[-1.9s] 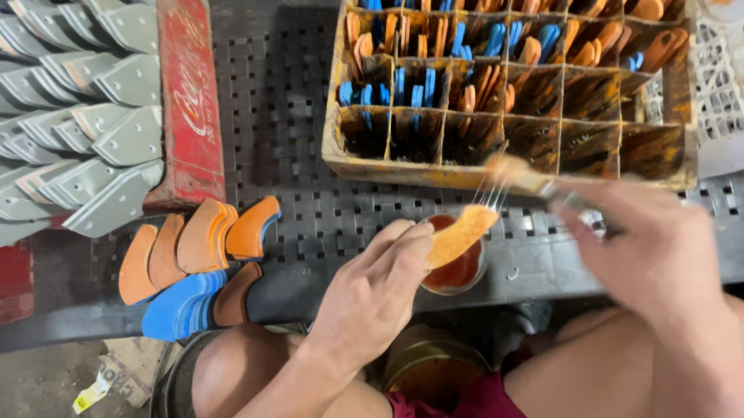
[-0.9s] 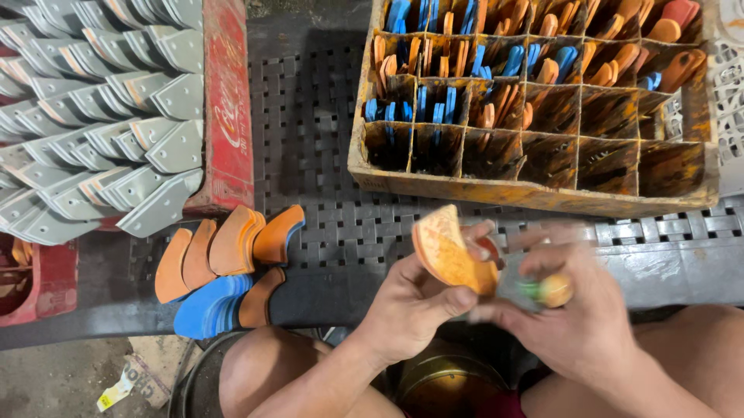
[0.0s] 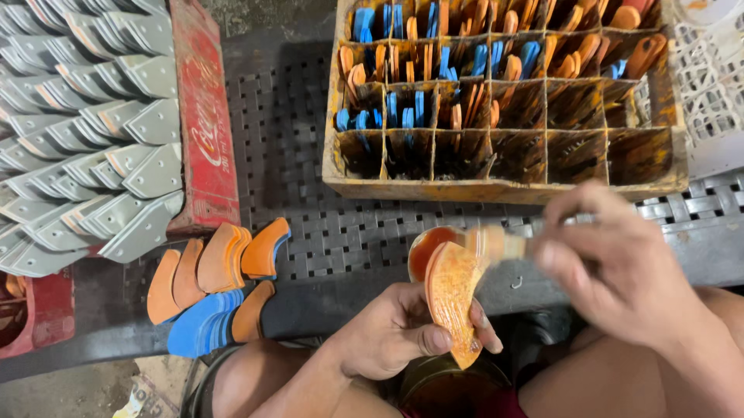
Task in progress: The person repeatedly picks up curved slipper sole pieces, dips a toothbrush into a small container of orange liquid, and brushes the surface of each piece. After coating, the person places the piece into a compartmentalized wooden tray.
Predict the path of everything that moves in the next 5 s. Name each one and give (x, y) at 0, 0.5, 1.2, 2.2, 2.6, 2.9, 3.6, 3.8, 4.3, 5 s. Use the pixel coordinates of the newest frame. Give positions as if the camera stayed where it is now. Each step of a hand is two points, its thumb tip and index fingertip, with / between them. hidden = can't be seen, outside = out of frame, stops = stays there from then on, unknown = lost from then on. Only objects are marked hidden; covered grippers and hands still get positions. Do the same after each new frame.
green and white toothbrush: (546, 250) (526, 272) (508, 274) (504, 252) (524, 254) (525, 258) (521, 260) (531, 230) (514, 261) (507, 288)
pair of curved orange sole pieces: (453, 297) (450, 293) (449, 281) (436, 240) (440, 242) (449, 251) (450, 252) (444, 249) (443, 250) (417, 243)
left hand: (449, 339)/(478, 322) (443, 328)/(474, 307) (431, 315)/(471, 298) (428, 274)/(412, 241) (429, 275)/(412, 242) (432, 280)/(422, 247) (434, 286)/(421, 250) (433, 283)/(419, 249) (428, 284)/(417, 251) (427, 281)/(436, 238)
right hand: (527, 261)/(524, 251) (526, 271)/(533, 258) (525, 276)/(518, 266) (496, 263)/(513, 247) (516, 255)/(528, 239) (521, 252)/(537, 237) (510, 254)/(525, 236) (525, 240)/(538, 228) (515, 258)/(515, 243) (447, 305)/(461, 272)

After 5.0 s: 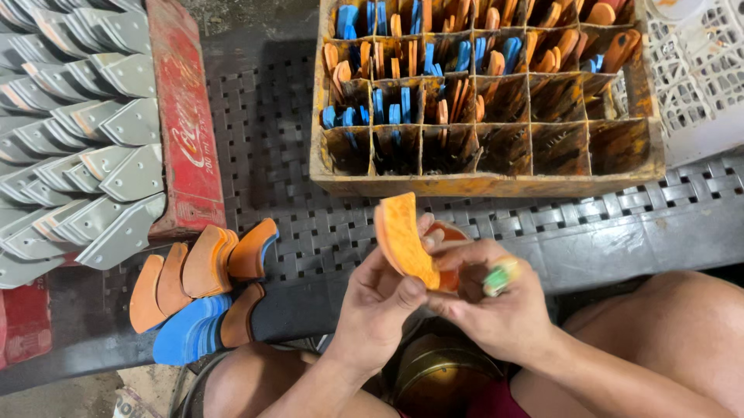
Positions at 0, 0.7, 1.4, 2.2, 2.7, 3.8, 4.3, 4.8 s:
green and white toothbrush: (493, 283) (555, 257) (626, 39) (525, 78) (512, 94) (544, 104) (200, 303) (127, 313)
pair of curved orange sole pieces: (403, 243) (406, 251) (529, 91) (519, 97) (518, 107) hidden hidden hidden
pair of curved pale orange sole pieces: (145, 295) (145, 295) (145, 295) (145, 295) (145, 295) (145, 295) (145, 295) (142, 318)
left hand: (415, 280)/(423, 237) (412, 285)/(426, 222) (478, 349)/(489, 319) (479, 350)/(486, 325) (479, 347)/(481, 321) (455, 389)/(460, 353) outside/(379, 408) (361, 397)/(371, 378)
right hand: (435, 303)/(448, 269) (460, 274)/(465, 240) (554, 84)/(560, 59) (521, 104)/(529, 76) (518, 112)/(535, 95) (500, 143)/(515, 83) (207, 313)/(186, 296) (141, 299)/(135, 297)

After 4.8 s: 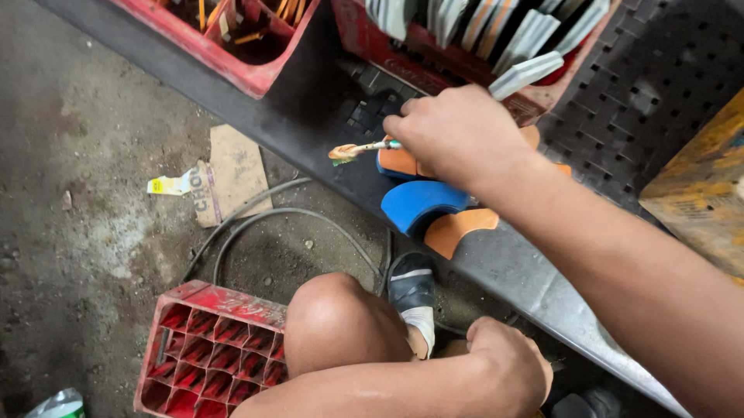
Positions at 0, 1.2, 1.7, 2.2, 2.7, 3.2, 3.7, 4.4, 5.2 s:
green and white toothbrush: (393, 144) (612, 231) outside outside outside outside outside outside outside
pair of curved pale orange sole pieces: (398, 160) (563, 251) outside outside outside outside outside outside outside
left hand: (515, 400)/(517, 384) (597, 329)/(593, 331) outside outside outside outside outside outside outside
right hand: (419, 144)/(413, 136) (668, 276)/(602, 193) outside outside outside outside outside outside outside

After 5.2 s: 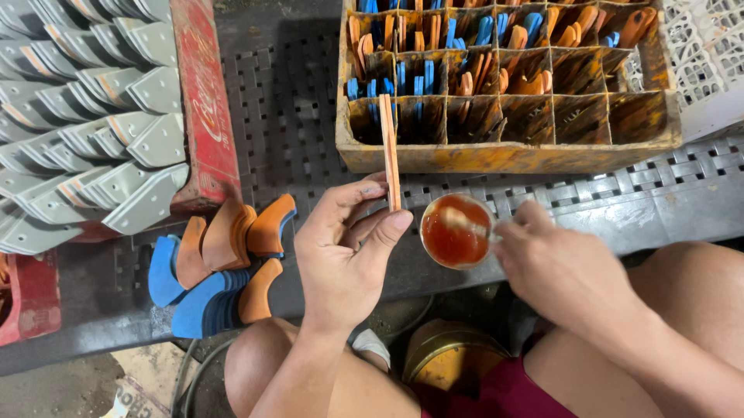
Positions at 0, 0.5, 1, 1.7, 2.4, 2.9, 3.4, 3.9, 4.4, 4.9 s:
green and white toothbrush: (500, 238) (481, 279) (529, 270) (508, 296) (521, 182) (547, 181) (614, 162) (488, 237) (528, 204) (558, 193)
pair of curved pale orange sole pieces: (391, 153) (387, 151) (378, 153) (362, 163) (442, 201) (446, 202) (455, 202) (447, 201) (453, 206) (465, 214)
left hand: (402, 216)/(383, 193) (399, 212)/(377, 188) (390, 210)/(368, 178) (366, 205)/(352, 173) (422, 239)/(423, 205) (426, 247)/(427, 208) (457, 258)/(439, 221) (442, 246)/(425, 199) (442, 247)/(430, 201) (442, 247)/(442, 205)
right hand: (493, 250)/(501, 238) (486, 290)/(490, 272) (561, 283)/(535, 278) (523, 285)/(515, 275) (518, 196)/(515, 176) (539, 184)/(536, 165) (610, 167)/(617, 139) (503, 246)/(497, 228) (531, 222)/(521, 198) (554, 191)/(553, 167)

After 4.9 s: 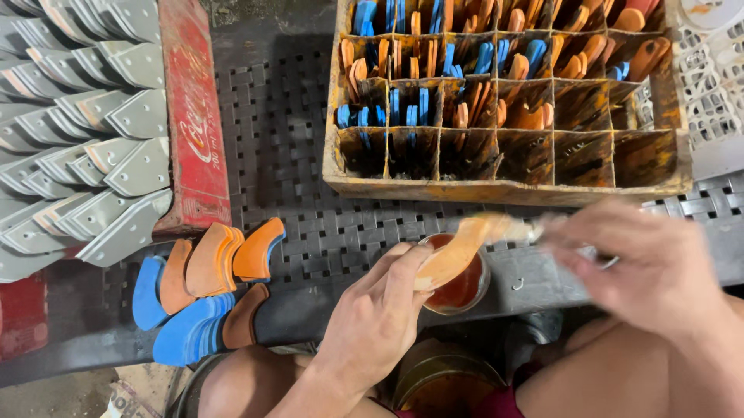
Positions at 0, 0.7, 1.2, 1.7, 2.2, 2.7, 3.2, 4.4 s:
green and white toothbrush: (551, 236) (491, 314) (543, 300) (500, 283) (537, 226) (512, 275) (579, 242) (496, 268)
pair of curved pale orange sole pieces: (451, 254) (452, 283) (440, 254) (450, 279) (446, 282) (447, 282) (448, 274) (447, 237)
left hand: (426, 286)/(425, 245) (406, 307)/(441, 244) (455, 293)/(460, 237) (429, 293)/(476, 291) (427, 294)/(473, 295) (425, 291)/(470, 287) (425, 287)/(472, 280) (437, 277)/(417, 235)
right hand: (547, 232)/(546, 208) (513, 298)/(497, 277) (477, 306)/(499, 272) (517, 284)/(520, 276) (521, 250)/(541, 234) (516, 272)/(527, 255) (555, 252)/(566, 227) (495, 271)/(519, 257)

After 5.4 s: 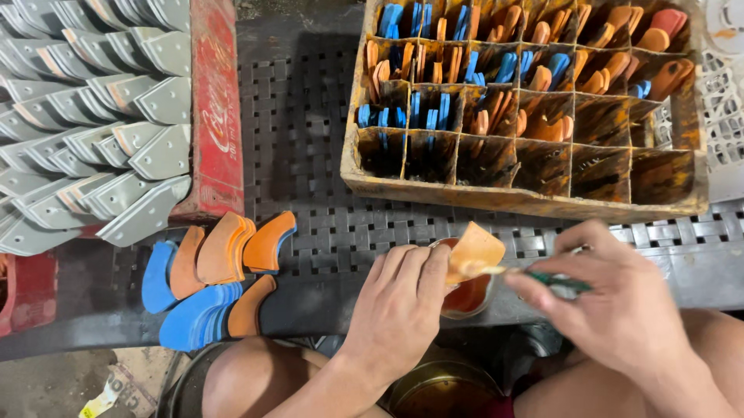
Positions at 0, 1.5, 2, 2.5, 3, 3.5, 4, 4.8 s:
green and white toothbrush: (525, 274) (513, 285) (534, 281) (584, 249) (645, 59) (569, 58) (562, 90) (561, 72)
pair of curved pale orange sole pieces: (470, 255) (424, 249) (405, 250) (429, 233) (562, 107) (558, 104) (550, 112) (547, 111)
left hand: (443, 288)/(441, 244) (436, 277)/(451, 242) (405, 272)/(429, 246) (423, 308)/(438, 227) (482, 342)/(489, 304) (489, 349)/(489, 318) (490, 352)/(487, 319) (491, 357)/(485, 324)
right hand: (518, 284)/(537, 264) (453, 313)/(471, 285) (454, 298)/(459, 262) (477, 244)/(484, 215) (590, 108)/(611, 82) (554, 105)/(572, 95) (543, 125)/(555, 108) (541, 126)/(554, 102)

